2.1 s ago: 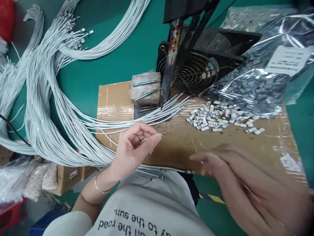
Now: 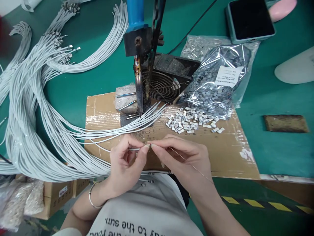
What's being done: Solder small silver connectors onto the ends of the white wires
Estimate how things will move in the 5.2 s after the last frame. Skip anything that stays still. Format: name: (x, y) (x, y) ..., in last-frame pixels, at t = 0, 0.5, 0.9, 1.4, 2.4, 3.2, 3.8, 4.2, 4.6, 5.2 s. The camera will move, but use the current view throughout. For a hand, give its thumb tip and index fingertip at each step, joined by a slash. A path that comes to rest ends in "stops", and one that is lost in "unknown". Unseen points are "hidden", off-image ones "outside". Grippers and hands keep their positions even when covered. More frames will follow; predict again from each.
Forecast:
white wire: (135, 149) (134, 149) (135, 145) (125, 137) (127, 139) (129, 142) (130, 142) (129, 142) (130, 144) (131, 144)
thin solder wire: (190, 164) (180, 168) (179, 161) (205, 153) (212, 151) (183, 153) (183, 155) (186, 155) (187, 150) (188, 152)
small silver connector: hidden hidden hidden hidden (174, 127) (147, 137) (147, 138) (146, 137) (150, 138) (149, 141)
left hand: (147, 145)/(144, 152) (144, 140)/(139, 155) (147, 139)/(143, 149) (136, 127)/(134, 135) (138, 132)/(137, 137) (142, 137)/(142, 140) (142, 136)/(142, 141) (141, 136)/(141, 140) (144, 139)/(143, 143) (146, 142)/(145, 143)
right hand: (151, 146)/(147, 148) (147, 144)/(145, 150) (150, 140)/(147, 145) (172, 119)/(171, 122) (175, 124)/(174, 127) (152, 139)/(148, 140) (151, 139)/(146, 139) (160, 138)/(155, 133) (153, 134)/(151, 137) (150, 137)/(150, 139)

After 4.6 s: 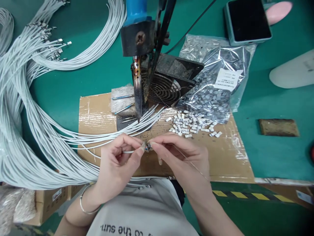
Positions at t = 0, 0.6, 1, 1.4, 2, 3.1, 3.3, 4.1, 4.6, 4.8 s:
white wire: (128, 152) (129, 152) (129, 152) (128, 148) (125, 138) (125, 131) stops
thin solder wire: (189, 161) (190, 163) (190, 163) (186, 162) (180, 159) (170, 149) stops
small silver connector: (149, 146) (148, 149) (148, 149) (150, 142) (144, 130) (142, 123) stops
left hand: (142, 146)/(142, 151) (144, 150)/(143, 152) (144, 150)/(143, 153) (143, 146)/(141, 148) (138, 134)/(137, 136) (138, 126)/(136, 129) stops
right hand: (152, 142)/(150, 146) (149, 145)/(148, 148) (149, 145)/(149, 148) (170, 143)/(155, 129) (158, 138)/(162, 146) (150, 134)/(154, 138) stops

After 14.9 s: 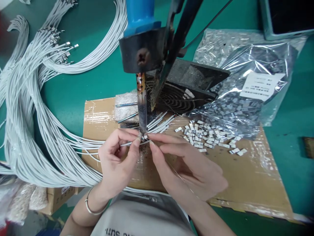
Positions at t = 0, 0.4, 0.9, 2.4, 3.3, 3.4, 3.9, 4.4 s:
white wire: (126, 144) (126, 144) (126, 144) (131, 166) stops
thin solder wire: (176, 172) (176, 172) (176, 173) (187, 180) (189, 177) (190, 178) (185, 178) (185, 178)
small silver connector: (145, 137) (146, 137) (146, 137) (152, 153) stops
left hand: (139, 138)/(140, 145) (140, 137)/(141, 145) (140, 138)/(140, 145) (144, 157)/(144, 163) stops
right hand: (154, 144)/(152, 152) (153, 143)/(151, 150) (152, 143)/(150, 150) (157, 149)/(156, 160) (155, 149)/(155, 163) stops

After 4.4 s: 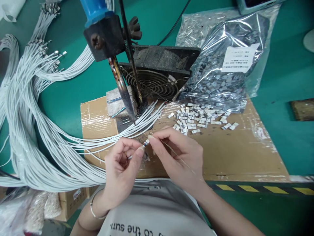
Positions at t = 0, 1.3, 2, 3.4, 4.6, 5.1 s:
white wire: (130, 157) (121, 135) (121, 135) (123, 137) (143, 157) (143, 157)
thin solder wire: (178, 157) (174, 153) (175, 156) (177, 159) (213, 168) (218, 167)
small silver connector: (147, 142) (139, 125) (139, 125) (140, 127) (166, 153) (166, 153)
white wire: hidden hidden hidden hidden (136, 160) (150, 161)
left hand: (141, 146)/(141, 151) (132, 126)/(131, 130) (132, 126)/(131, 129) (134, 128)/(134, 132) (128, 167)/(128, 170) (158, 155)/(159, 157)
right hand: (149, 136)/(152, 148) (149, 134)/(154, 140) (151, 138)/(154, 144) (154, 139)/(156, 145) (174, 137)/(171, 136) (176, 138)/(176, 142)

